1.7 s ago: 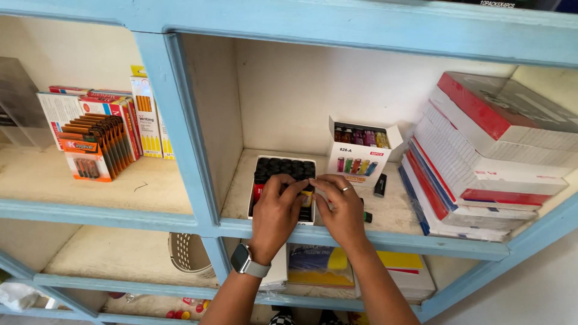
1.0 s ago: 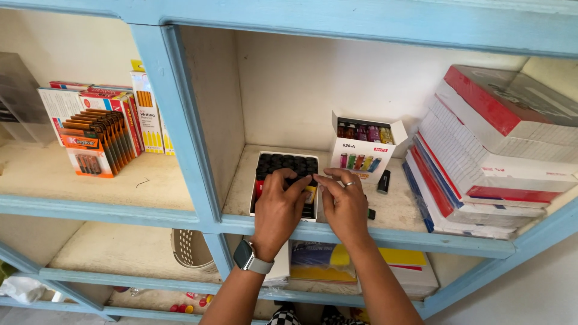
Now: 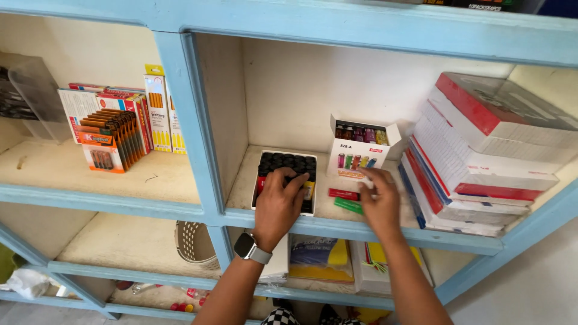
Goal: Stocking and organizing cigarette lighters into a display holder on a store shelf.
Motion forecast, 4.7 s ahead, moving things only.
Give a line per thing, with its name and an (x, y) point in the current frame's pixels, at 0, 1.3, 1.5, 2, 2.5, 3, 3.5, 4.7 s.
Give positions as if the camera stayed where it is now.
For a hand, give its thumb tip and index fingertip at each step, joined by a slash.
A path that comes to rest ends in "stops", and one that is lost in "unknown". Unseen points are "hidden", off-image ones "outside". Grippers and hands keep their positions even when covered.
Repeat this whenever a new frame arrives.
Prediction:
green lighter: (350, 206) (373, 202) (362, 193) (308, 186) (261, 189) stops
left hand: (305, 191)/(306, 174) (369, 206)/(371, 193) (355, 193)/(357, 179) (292, 187)/(295, 163) (252, 187)/(262, 173) (250, 190)/(265, 177) (253, 190)/(263, 172) (258, 193)/(259, 173)
right hand: (359, 185)/(358, 168) (376, 201)/(374, 189) (357, 200)/(359, 185) (302, 191)/(300, 171) (277, 205)/(272, 192) (277, 205)/(273, 199) (278, 206)/(270, 192) (277, 206)/(270, 191)

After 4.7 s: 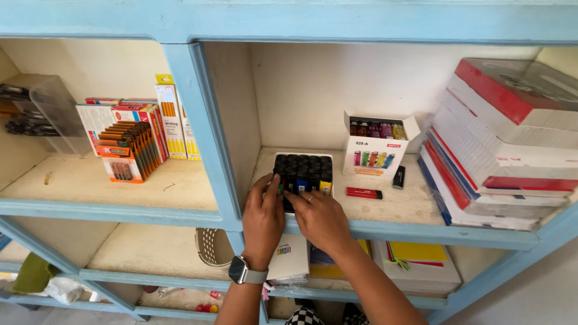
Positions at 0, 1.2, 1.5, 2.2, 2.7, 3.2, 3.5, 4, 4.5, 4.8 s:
red lighter: (364, 193) hidden hidden (308, 192) (296, 192) stops
left hand: (277, 196)/(276, 176) (377, 198)/(375, 194) (387, 193)/(387, 189) (306, 194)/(309, 179) (293, 196)/(292, 183) (292, 193)/(290, 177) stops
right hand: (297, 208)/(288, 193) (401, 184)/(396, 177) (408, 187)/(409, 174) (318, 197)/(318, 175) (308, 204)/(302, 181) stops

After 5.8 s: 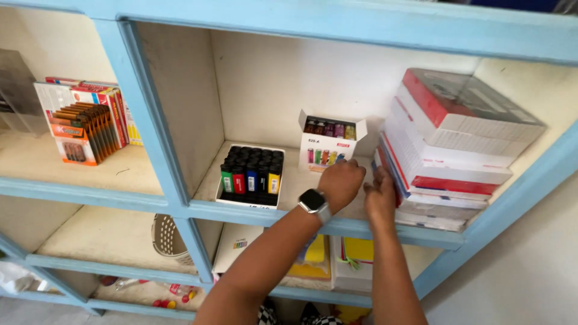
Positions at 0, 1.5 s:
left hand: (356, 181)/(358, 177) (296, 194)/(299, 174)
right hand: (368, 185)/(379, 167) (311, 181)/(321, 160)

